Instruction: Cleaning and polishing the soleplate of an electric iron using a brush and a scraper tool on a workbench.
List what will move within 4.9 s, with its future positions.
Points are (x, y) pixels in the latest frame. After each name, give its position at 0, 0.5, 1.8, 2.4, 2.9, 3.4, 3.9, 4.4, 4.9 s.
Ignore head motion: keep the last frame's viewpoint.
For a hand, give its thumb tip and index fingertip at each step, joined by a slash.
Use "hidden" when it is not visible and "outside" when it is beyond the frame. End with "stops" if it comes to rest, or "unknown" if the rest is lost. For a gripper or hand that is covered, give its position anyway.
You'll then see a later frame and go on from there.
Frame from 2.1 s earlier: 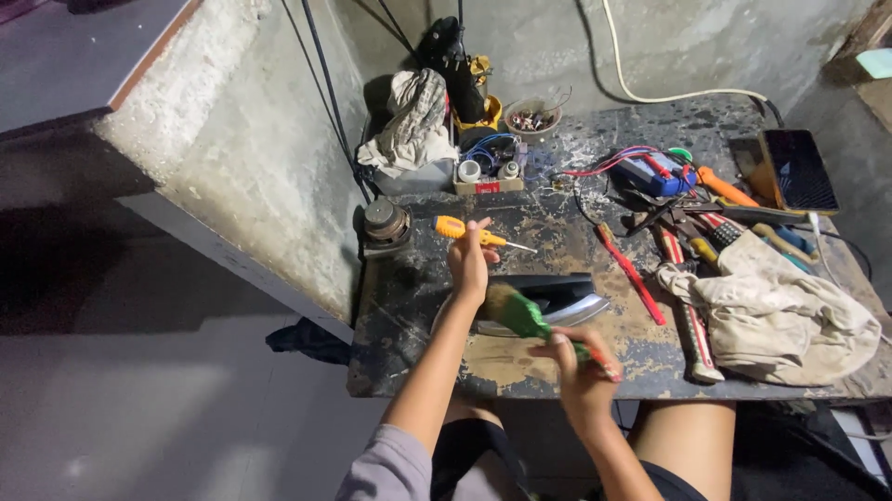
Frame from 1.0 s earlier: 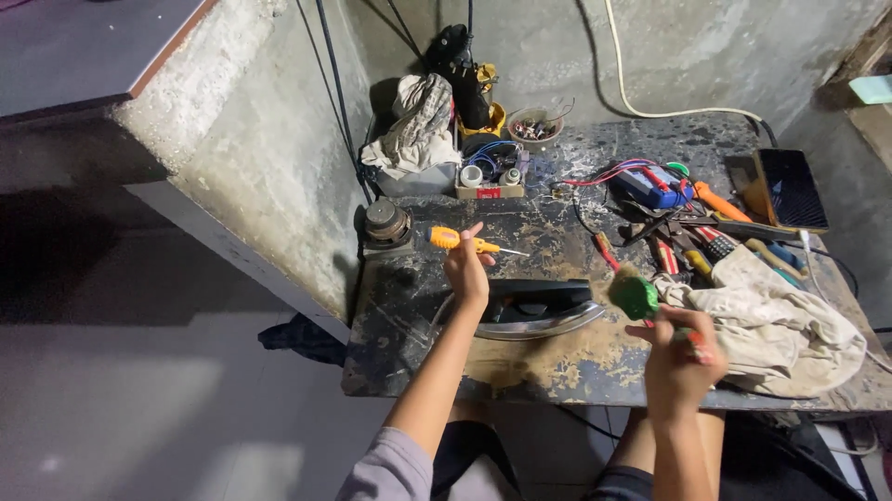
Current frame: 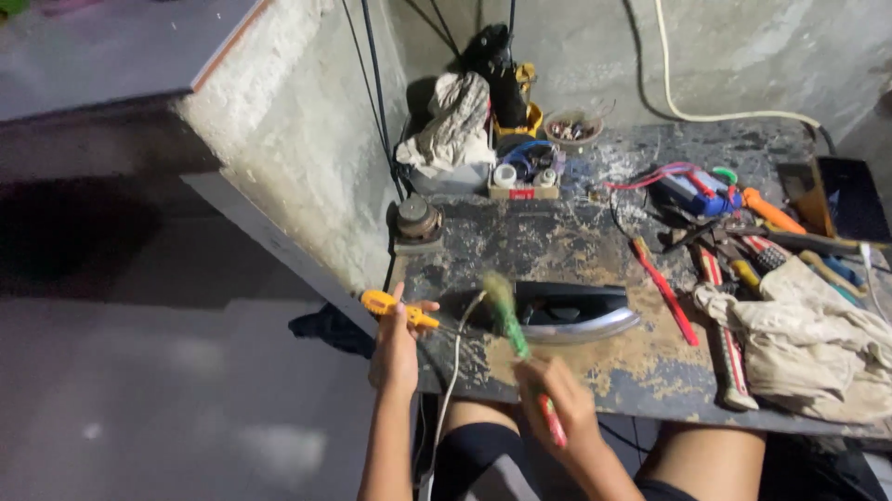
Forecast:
black electric iron: (563, 310) (563, 310) (581, 316) (555, 280) (551, 293) (535, 302) (519, 300) (518, 312) (522, 311)
green paintbrush with red tip: (520, 345) (531, 344) (572, 373) (655, 356) (615, 351) (601, 354) (567, 312) (558, 283) (543, 258)
yellow screwdriver: (404, 312) (437, 328) (555, 300) (506, 271) (494, 306) (481, 300) stops
left hand: (399, 304)/(399, 282) (435, 320)/(441, 313) (566, 307)/(545, 309) (510, 263)/(515, 269) (490, 298)/(476, 303) (470, 288)/(470, 292) (472, 296)/(471, 294) (483, 291)/(476, 303) (483, 291)/(479, 301)
right hand: (522, 382)/(516, 368) (530, 373)/(532, 359) (582, 401)/(576, 389) (669, 369)/(659, 365) (608, 376)/(604, 368) (597, 381)/(588, 371) (563, 338)/(562, 332) (534, 277)/(542, 273) (531, 254)/(543, 266)

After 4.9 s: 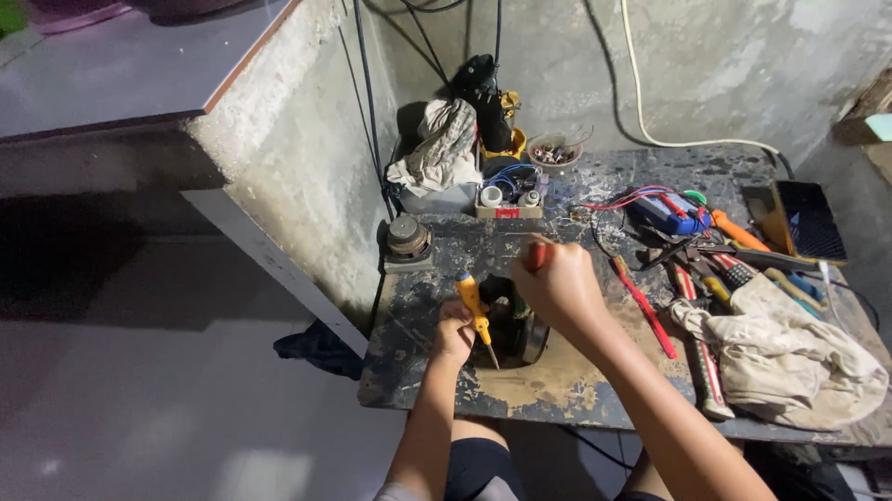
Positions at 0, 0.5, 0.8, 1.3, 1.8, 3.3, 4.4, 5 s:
black electric iron: (510, 324) (514, 324) (511, 321) (514, 327) (513, 322) (525, 297) (527, 312) (486, 307)
green paintbrush with red tip: (530, 271) (529, 273) (521, 278) (527, 279) (523, 281) (498, 315) (643, 319) (593, 304)
yellow screwdriver: (475, 315) (476, 315) (474, 313) (473, 316) (476, 317) (472, 317) (487, 255) (418, 253)
left hand: (472, 306)/(468, 316) (474, 308)/(472, 314) (473, 306)/(473, 315) (476, 310)/(468, 329) (477, 313)/(475, 318) (467, 312)/(462, 316) (485, 265)/(503, 263) (449, 249)/(439, 270)
right hand: (518, 267)/(530, 278) (524, 245)/(541, 270) (512, 260)/(525, 269) (519, 249)/(534, 268) (507, 266)/(528, 275) (503, 342)/(509, 346) (679, 326)/(671, 327) (622, 319)/(617, 322)

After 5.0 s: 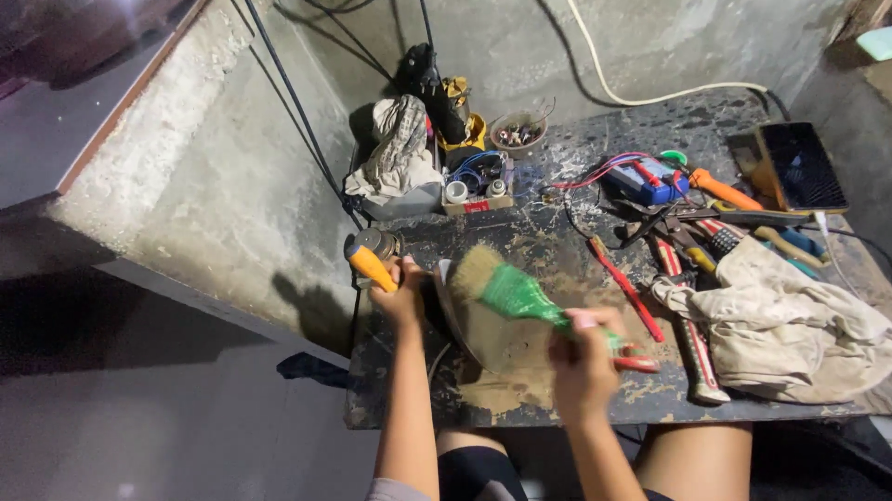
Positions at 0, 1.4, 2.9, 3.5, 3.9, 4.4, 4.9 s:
black electric iron: (454, 315) (425, 324) (430, 292) (442, 284) stops
green paintbrush with red tip: (546, 309) (469, 346) (532, 331) (515, 347) (473, 325) (507, 333) (524, 356)
yellow screwdriver: (375, 270) (324, 315) (334, 282) (350, 261) (366, 252) (374, 249) (357, 257)
left hand: (407, 260)/(400, 284) (357, 289)/(345, 305) (364, 280)/(361, 295) (373, 263)/(376, 275) (386, 255)/(390, 260) (395, 252)/(398, 263) (378, 262)/(384, 270)
right hand: (579, 321)/(574, 326) (468, 351)/(468, 355) (535, 327)/(535, 327) (521, 358)/(520, 357) (485, 367)/(478, 360) (517, 365)/(512, 360) (531, 373)/(524, 371)

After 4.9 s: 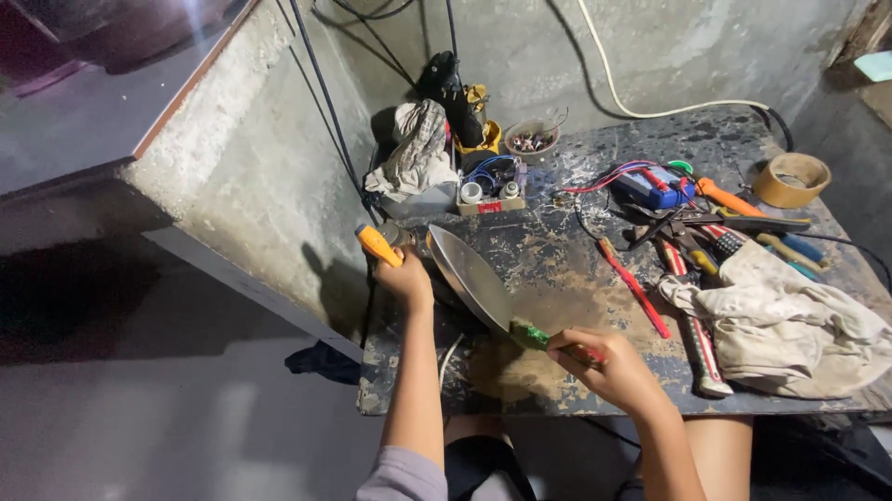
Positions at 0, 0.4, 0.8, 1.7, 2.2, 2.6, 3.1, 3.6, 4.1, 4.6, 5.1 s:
black electric iron: (466, 281) (457, 291) (473, 323) (479, 351) (462, 351) (452, 339) (449, 301) (463, 294) (503, 311) (504, 321) (506, 320)
green paintbrush with red tip: (546, 341) (558, 331) (525, 287) (505, 279) (518, 292) (542, 289) (552, 358) (564, 318) (594, 297) (626, 305) (603, 324)
yellow screwdriver: (381, 248) (366, 266) (387, 270) (392, 287) (377, 284) (351, 297) (349, 290) (372, 277) (444, 258) (456, 263) (458, 265)
left hand: (400, 254)/(406, 261) (398, 262)/(394, 273) (418, 261)/(413, 280) (428, 284)/(414, 312) (419, 281)/(402, 307) (365, 296)/(381, 310) (382, 279)/(376, 294) (399, 270)/(395, 275) (458, 254)/(459, 275) (474, 267)/(473, 281) (473, 263)/(472, 284)
right hand: (553, 357)/(546, 356) (579, 318)/(574, 322) (551, 285)/(546, 283) (525, 238)/(522, 240) (505, 272)/(511, 284) (560, 264)/(561, 265) (572, 342)/(570, 345) (567, 320)/(568, 320) (625, 293)/(618, 297) (677, 316)/(664, 323) (621, 319)/(620, 323)

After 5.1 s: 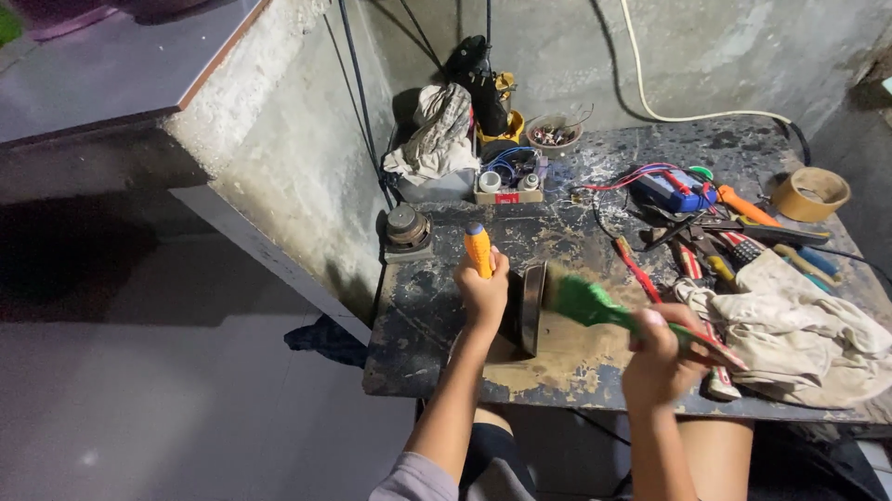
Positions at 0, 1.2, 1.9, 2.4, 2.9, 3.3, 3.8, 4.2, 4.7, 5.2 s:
black electric iron: (524, 310) (530, 309) (529, 311) (528, 309) (530, 307) (524, 314) (529, 310) (530, 310) (530, 309) (542, 309)
green paintbrush with red tip: (627, 319) (568, 378) (552, 382) (536, 349) (530, 342) (628, 382) (648, 325) (648, 332) stops
yellow screwdriver: (479, 252) (465, 268) (460, 272) (458, 270) (457, 270) (457, 273) (461, 273) (461, 273) (463, 283) (468, 291)
red toothbrush: (641, 276) (641, 276) (641, 276) (641, 276) (641, 276) (641, 276) (641, 276) (641, 276) (611, 294) (501, 319)
left hand: (494, 251)/(492, 272) (498, 263)/(481, 278) (494, 267)/(478, 280) (492, 265)/(480, 280) (487, 265)/(481, 281) (488, 264)/(476, 279) (488, 264)/(484, 269) (488, 263)/(482, 267) (482, 273)/(493, 277) (491, 294)/(483, 283)
right hand: (647, 315)/(644, 320) (570, 415)/(574, 420) (554, 393)/(559, 409) (536, 359)/(535, 376) (536, 346)/(539, 353) (632, 349)/(638, 351) (638, 356)/(651, 316) (663, 348)/(669, 336) (690, 327)/(686, 320) (560, 376)/(566, 378)

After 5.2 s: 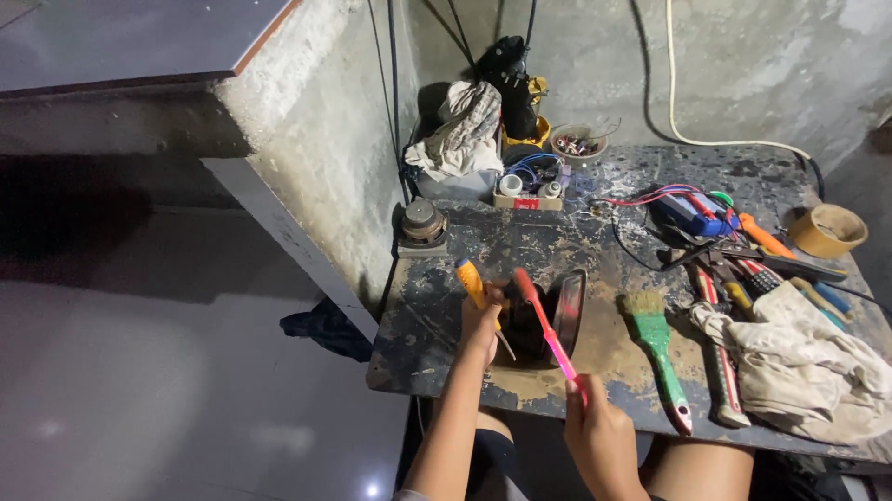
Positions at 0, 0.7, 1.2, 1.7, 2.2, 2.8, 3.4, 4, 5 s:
black electric iron: (552, 320) (548, 319) (544, 321) (545, 321) (546, 320) (548, 320) (547, 317) (568, 294) (567, 295)
yellow screwdriver: (478, 295) (476, 296) (477, 295) (476, 297) (477, 296) (477, 296) (477, 294) (495, 263) (498, 269)
red toothbrush: (549, 334) (556, 334) (556, 332) (553, 321) (553, 322) (555, 340) (557, 330) (576, 280) (563, 310)
left hand: (502, 301)/(494, 288) (500, 290)/(491, 291) (498, 290)/(494, 292) (499, 293)/(493, 294) (500, 292)/(495, 294) (498, 291)/(494, 294) (500, 289)/(494, 291) (507, 252)/(516, 268) (514, 261)/(519, 277)
right hand: (570, 390)/(575, 393) (565, 399)/(575, 404) (557, 396)/(565, 414) (567, 384)/(566, 396) (562, 396)/(565, 399) (556, 418)/(571, 433) (563, 401)/(572, 413) (596, 349)/(595, 315) (590, 364)/(589, 346)

